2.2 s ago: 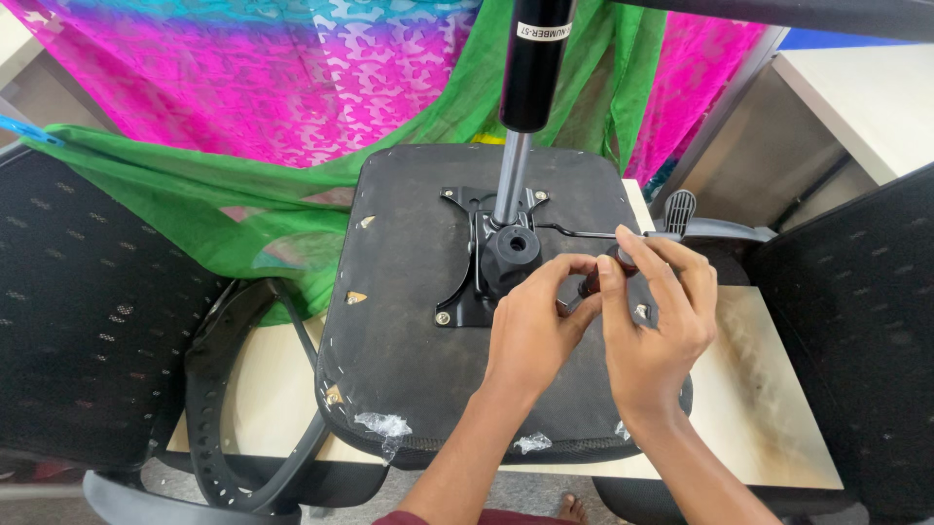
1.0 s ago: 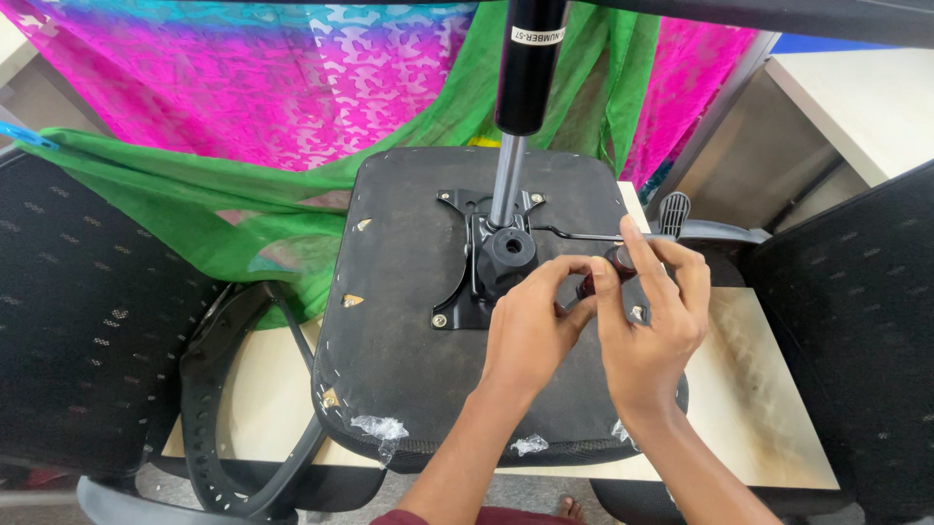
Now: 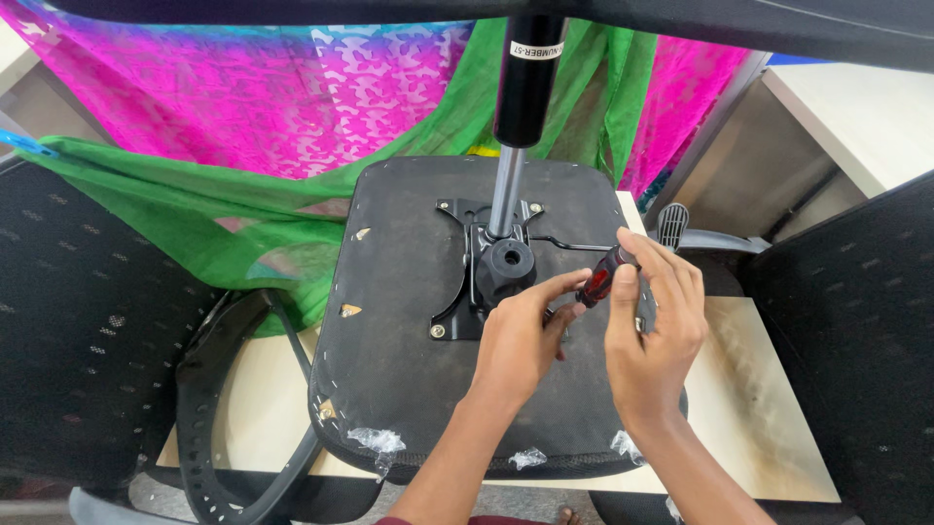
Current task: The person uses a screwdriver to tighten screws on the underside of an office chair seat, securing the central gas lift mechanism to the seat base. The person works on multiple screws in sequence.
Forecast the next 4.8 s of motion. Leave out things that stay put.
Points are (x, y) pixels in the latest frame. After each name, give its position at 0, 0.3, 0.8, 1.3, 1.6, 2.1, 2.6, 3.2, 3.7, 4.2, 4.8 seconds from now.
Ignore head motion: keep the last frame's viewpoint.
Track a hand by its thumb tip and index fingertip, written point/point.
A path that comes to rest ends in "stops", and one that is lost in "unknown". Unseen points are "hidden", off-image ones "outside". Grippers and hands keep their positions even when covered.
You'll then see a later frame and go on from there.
left hand: (586, 313)/(585, 270) (555, 325)/(556, 296) (561, 338)/(554, 306) (582, 320)/(569, 284) (600, 286)/(595, 250) (599, 298)/(588, 263) (601, 303)/(592, 253) (601, 301)/(589, 268) (600, 300)/(590, 260) (598, 301)/(589, 263) (599, 297)/(583, 265)
right hand: (623, 266)/(626, 233) (611, 264)/(627, 225) (615, 255)/(639, 206) (615, 252)/(638, 205) (610, 257)/(623, 218) (607, 262)/(617, 229) (612, 269)/(626, 221) (619, 260)/(621, 220) (620, 267)/(634, 217) (610, 256)/(621, 213) (611, 268)/(610, 227)

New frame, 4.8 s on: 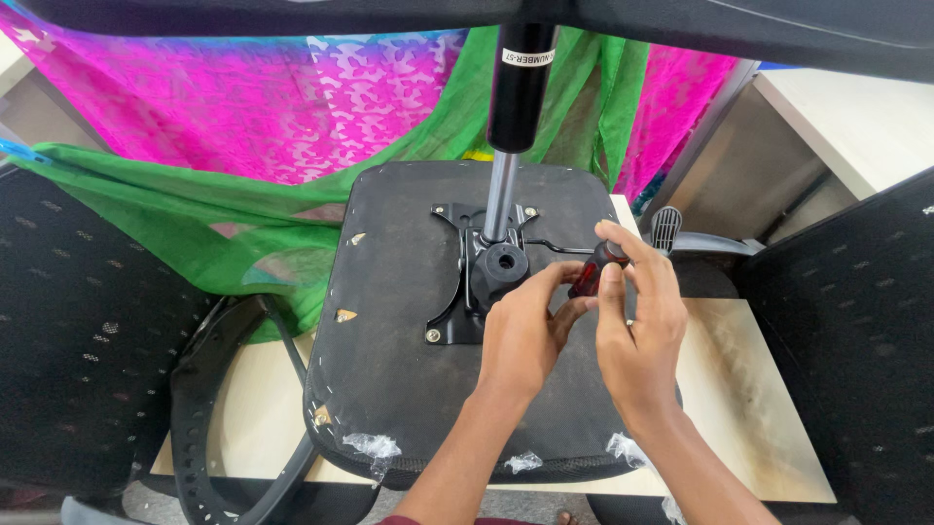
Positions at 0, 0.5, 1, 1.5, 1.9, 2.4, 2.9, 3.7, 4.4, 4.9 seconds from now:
right hand: (607, 271)/(605, 230) (610, 265)/(621, 213) (599, 257)/(621, 204) (586, 260)/(612, 211) (605, 263)/(605, 224) (606, 265)/(610, 222) (608, 262)/(624, 214) (599, 258)/(602, 218) (583, 265)/(602, 219) (606, 256)/(611, 214)

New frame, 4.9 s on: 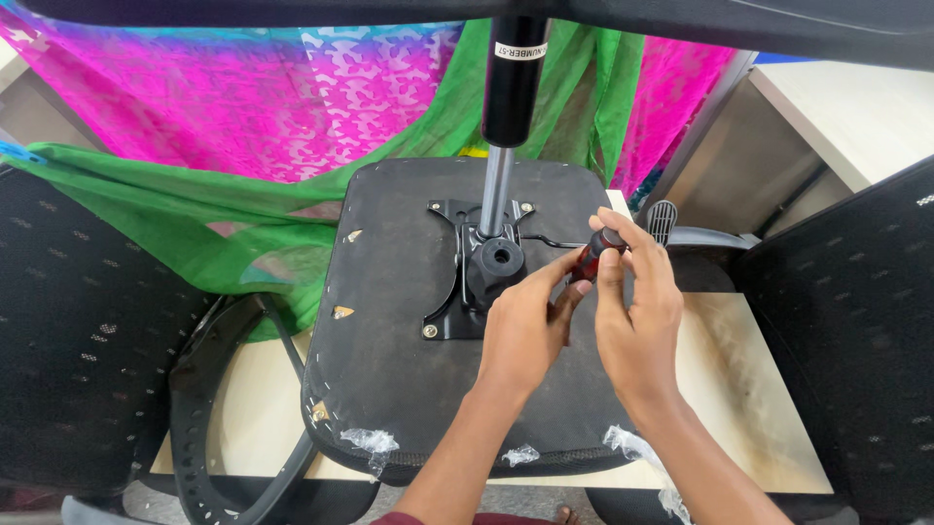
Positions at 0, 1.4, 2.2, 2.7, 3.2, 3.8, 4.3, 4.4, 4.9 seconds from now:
red and black screwdriver: (587, 264) (588, 277) (589, 276) (605, 280) (624, 275) (621, 287) (606, 294) (595, 290) (483, 276)
silver screw: hidden (550, 324) (550, 325) (550, 328) (536, 327) (496, 344) (486, 345) stops
left hand: (591, 286)/(585, 250) (555, 335)/(541, 317) (555, 335)/(546, 319) (562, 334)/(553, 322) (549, 329)/(544, 325) (494, 351)/(491, 338) (488, 350)/(480, 329) (491, 349)/(476, 329) (438, 330)/(420, 322)
right hand: (602, 251)/(607, 209) (594, 248)/(608, 210) (601, 250)/(607, 218) (624, 252)/(637, 219) (659, 246)/(675, 223) (651, 265)/(670, 237) (630, 268)/(646, 246) (619, 263)/(632, 242) (489, 257)/(496, 236)

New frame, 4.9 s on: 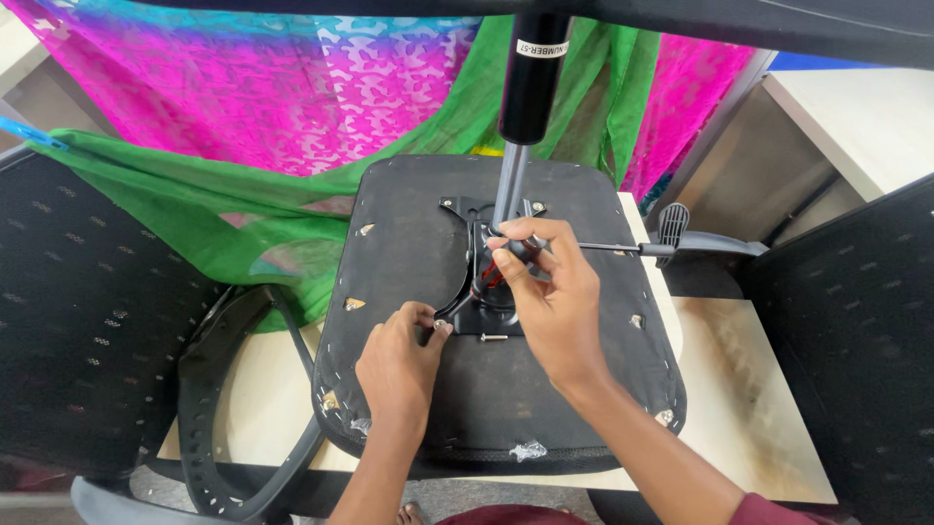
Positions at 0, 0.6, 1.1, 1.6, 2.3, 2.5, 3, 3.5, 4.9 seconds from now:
red and black screwdriver: (493, 274) (462, 274) (454, 275) (456, 270) stops
left hand: (445, 328)/(427, 319) (453, 330)/(433, 312) (457, 306)/(435, 268) (457, 284)/(443, 252) (460, 291)/(442, 253) (463, 291)/(442, 258) (459, 284)/(441, 250) (466, 289)/(432, 247) (458, 288)/(441, 253)
right hand: (500, 255)/(508, 234) (456, 264)/(464, 230) (445, 258)/(446, 220) (459, 258)/(448, 208) (461, 250)/(449, 192) (465, 251)/(446, 201) (463, 248)/(457, 196) (456, 259)/(441, 214) (468, 253)/(459, 201)

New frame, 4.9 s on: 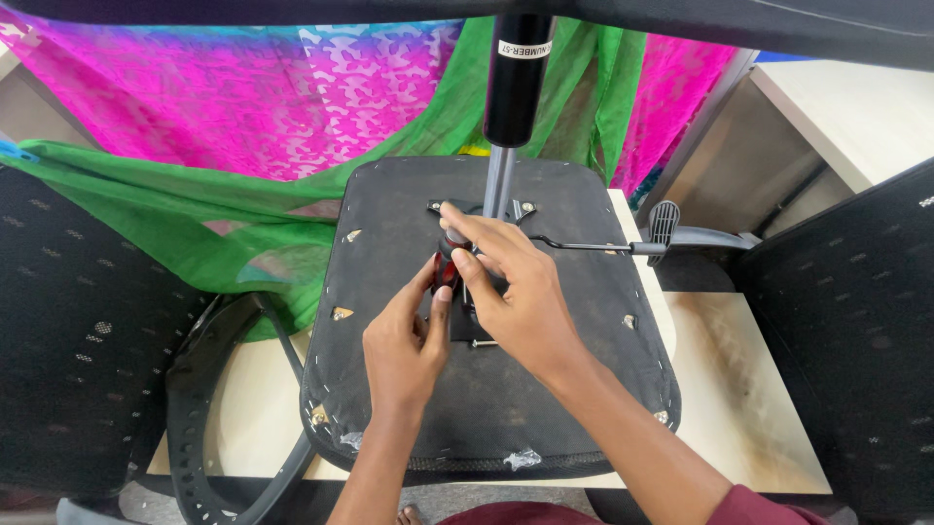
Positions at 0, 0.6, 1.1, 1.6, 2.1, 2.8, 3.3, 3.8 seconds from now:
right hand: (456, 254)/(446, 201) (450, 251)/(439, 201) (452, 258)/(455, 196) (451, 256)/(451, 205) (448, 268)/(443, 222) (451, 254)/(437, 207) (447, 261)/(438, 205) (447, 266)/(449, 206)

